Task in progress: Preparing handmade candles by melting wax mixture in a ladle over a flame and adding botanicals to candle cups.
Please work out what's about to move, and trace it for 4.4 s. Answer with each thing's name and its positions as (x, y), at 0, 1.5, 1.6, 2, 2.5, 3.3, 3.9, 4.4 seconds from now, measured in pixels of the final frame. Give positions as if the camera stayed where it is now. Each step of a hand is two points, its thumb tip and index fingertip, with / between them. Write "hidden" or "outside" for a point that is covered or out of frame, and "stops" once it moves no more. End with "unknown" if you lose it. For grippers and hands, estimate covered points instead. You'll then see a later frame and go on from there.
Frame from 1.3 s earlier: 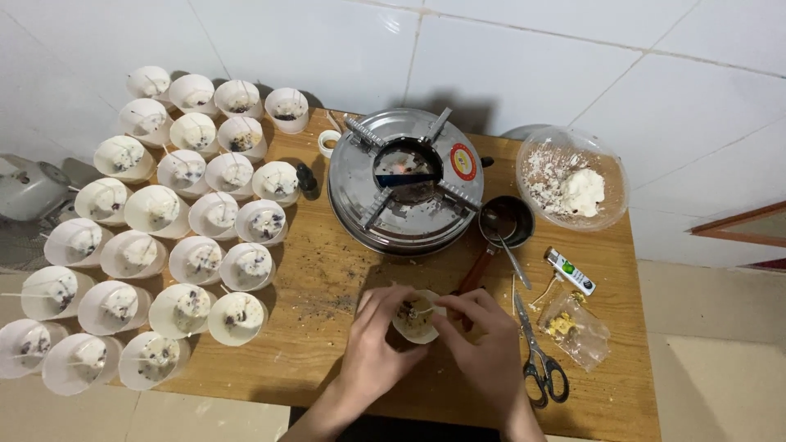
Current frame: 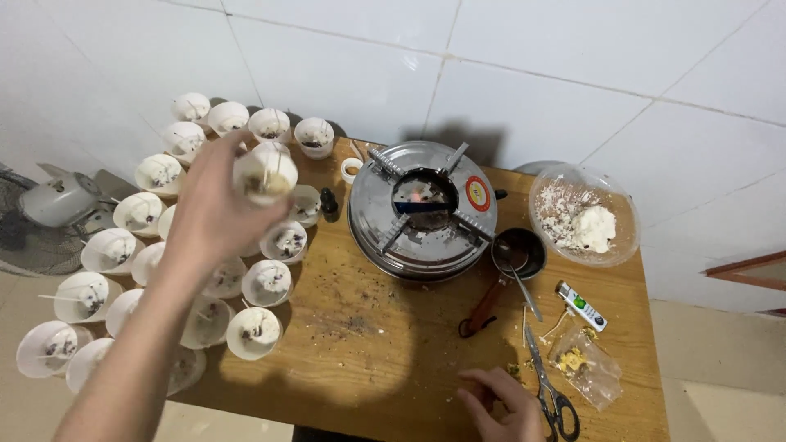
white candle cup with wick and botanicals: (265, 174) (316, 170) stops
small metal ladle with wooden handle: (513, 263) (513, 263) (513, 263) (513, 263) (513, 263) (509, 282) stops
metal spoon: (521, 285) (521, 285) (521, 285) (521, 285) (527, 292) (617, 239) (573, 227) (591, 243)
left hand: (286, 200)/(245, 132) (366, 330)/(357, 288) (431, 394)/(421, 331) (481, 410)/(483, 360) (491, 324)/(473, 302) (483, 338)/(470, 327) stops
right hand: (464, 394)/(463, 375) (471, 398)/(476, 354) (490, 398)/(466, 345) (478, 391)/(465, 351) (522, 319)/(551, 291) (666, 257)/(650, 253) (606, 249)/(599, 239) (632, 253)/(617, 247)

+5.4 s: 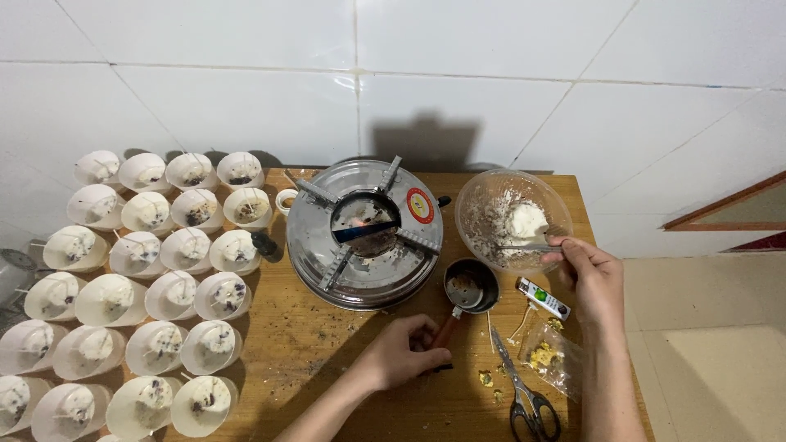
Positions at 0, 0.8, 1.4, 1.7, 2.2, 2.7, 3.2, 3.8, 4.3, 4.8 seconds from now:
metal spoon: (528, 248) (506, 272) (528, 230) (511, 241) (509, 242) (532, 247) (519, 241) (522, 251) (527, 230) (511, 281)
right hand: (569, 242)/(552, 240) (565, 265)/(550, 262) (580, 239)/(565, 234) (551, 248)/(541, 239) (556, 247)/(542, 240) (575, 243)/(563, 239) (564, 244)/(549, 240) (560, 247)/(544, 247) (577, 240)/(559, 236) (571, 259)/(553, 265)

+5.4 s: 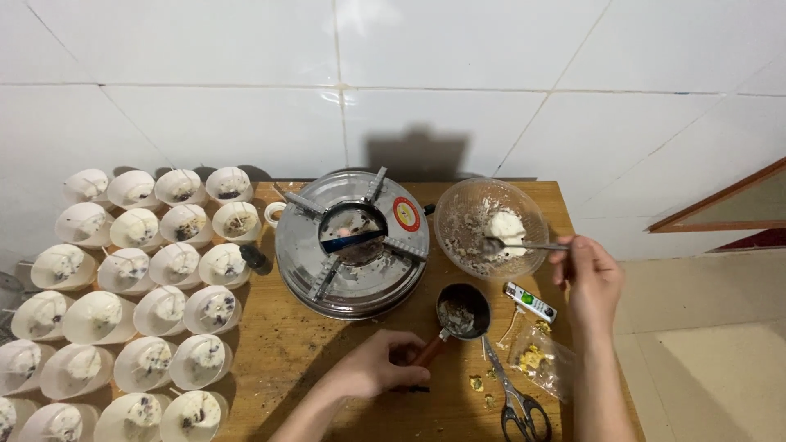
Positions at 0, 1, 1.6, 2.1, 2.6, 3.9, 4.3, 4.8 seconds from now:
metal spoon: (522, 246) (494, 255) (499, 247) (495, 253) (500, 264) (509, 263) (498, 260) (504, 264)
right hand: (577, 242)/(559, 242) (534, 251)/(520, 249) (543, 250)/(529, 247) (544, 250)/(527, 249) (546, 252)/(530, 255) (560, 248)/(543, 254) (545, 254)/(529, 255) (548, 253)/(532, 257)

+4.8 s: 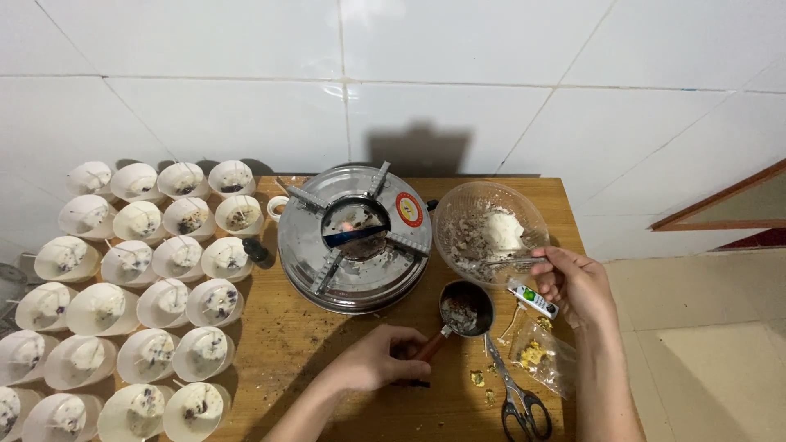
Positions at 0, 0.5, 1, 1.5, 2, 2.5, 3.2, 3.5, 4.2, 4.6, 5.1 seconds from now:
small metal ladle with wooden handle: (462, 316) (462, 315) (462, 316) (462, 316) (462, 316) (460, 316) (449, 321) (413, 335) (360, 350) (329, 347) (300, 339)
metal spoon: (507, 260) (496, 252) (498, 258) (506, 253) (501, 257) (515, 261) (477, 318) (435, 354) (321, 390) (221, 421) (221, 421)
left hand: (430, 372)/(428, 358) (430, 371)/(428, 357) (430, 373)/(428, 357) (430, 373)/(428, 358) (430, 372)/(427, 358) (429, 371)/(427, 357) (416, 384)/(415, 364) (392, 412)/(387, 380) (355, 434)/(354, 411) (329, 430)/(331, 405) (310, 420)/(312, 400)
right hand: (552, 250)/(536, 254) (533, 255)/(521, 251) (535, 256)/(521, 253) (544, 251)/(528, 252) (539, 254)/(522, 254) (562, 252)/(544, 257) (507, 309)/(496, 306) (461, 343)/(457, 337) (391, 364)/(391, 357) (356, 418)/(334, 385) (244, 254)/(256, 240)

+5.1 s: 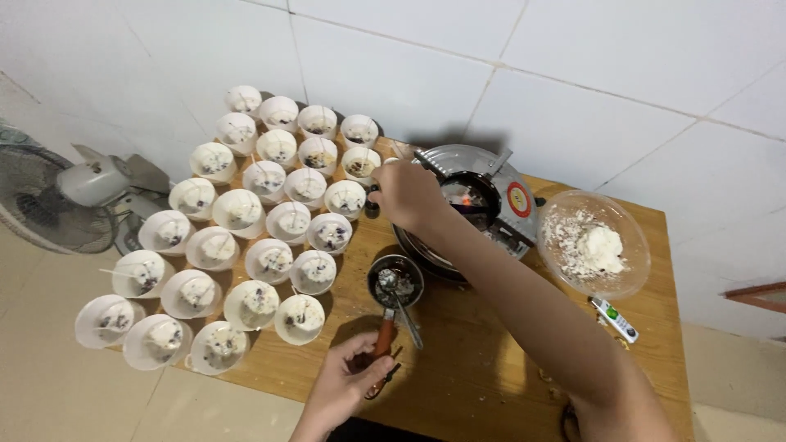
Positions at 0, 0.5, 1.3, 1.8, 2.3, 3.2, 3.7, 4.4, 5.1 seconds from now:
small metal ladle with wooden handle: (394, 289) (396, 285) (395, 284) (395, 284) (396, 285) (394, 281) (405, 283) (416, 271) (424, 268)
metal spoon: (403, 309) (403, 309) (403, 309) (403, 309) (403, 309) (437, 275) (462, 261) (477, 258) (482, 259)
glass dropper with black bulb: (399, 152) (394, 183) (407, 261) (384, 190) (399, 164) (405, 150) stops
left hand: (391, 361)/(392, 345) (393, 355)/(393, 340) (393, 356)/(392, 338) (393, 354)/(393, 335) (394, 356)/(393, 337) (399, 365)/(391, 334) (407, 364)/(396, 331) (417, 351)/(407, 321) (421, 351)/(414, 323)
right hand: (371, 198)/(382, 189) (385, 190)/(391, 189) (413, 259)/(411, 256) (389, 193)/(388, 180) (376, 171)/(375, 151) (438, 298)/(434, 279) (465, 295)/(465, 279) (484, 277)/(475, 271) (495, 294)/(487, 283)

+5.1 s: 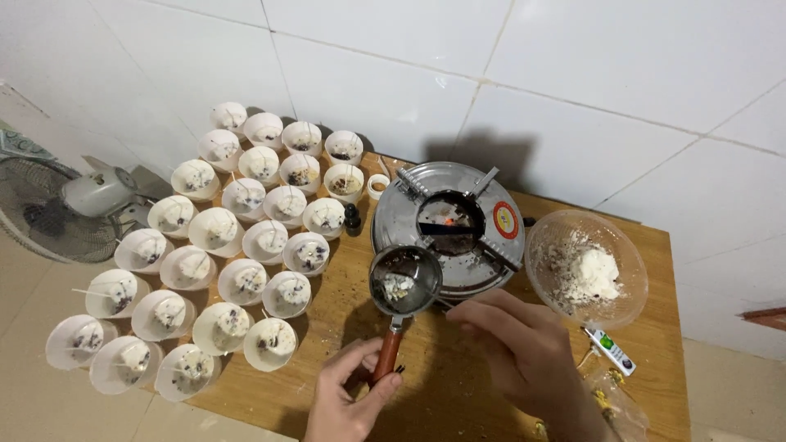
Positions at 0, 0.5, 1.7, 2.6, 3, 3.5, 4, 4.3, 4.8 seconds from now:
small metal ladle with wooden handle: (404, 289) (404, 293) (408, 281) (414, 271) (411, 267) (415, 247) (437, 195) (440, 207) (428, 204)
metal spoon: (431, 298) (435, 299) (429, 300) (434, 297) (437, 283) (453, 279) (496, 248) (489, 232) (487, 226)
left hand: (397, 378)/(392, 347) (397, 381)/(391, 347) (399, 372)/(396, 342) (413, 360)/(407, 330) (411, 359)/(405, 328) (415, 338)/(412, 309) (412, 274)/(418, 253) (401, 259)/(406, 241) (390, 261)/(392, 243)
right hand: (465, 325)/(456, 314) (466, 323)/(459, 309) (464, 328)/(457, 311) (464, 315)/(462, 306) (462, 313)/(463, 305) (462, 306)/(470, 292) (536, 265)/(526, 258) (522, 257)/(515, 247) (524, 255)/(517, 243)

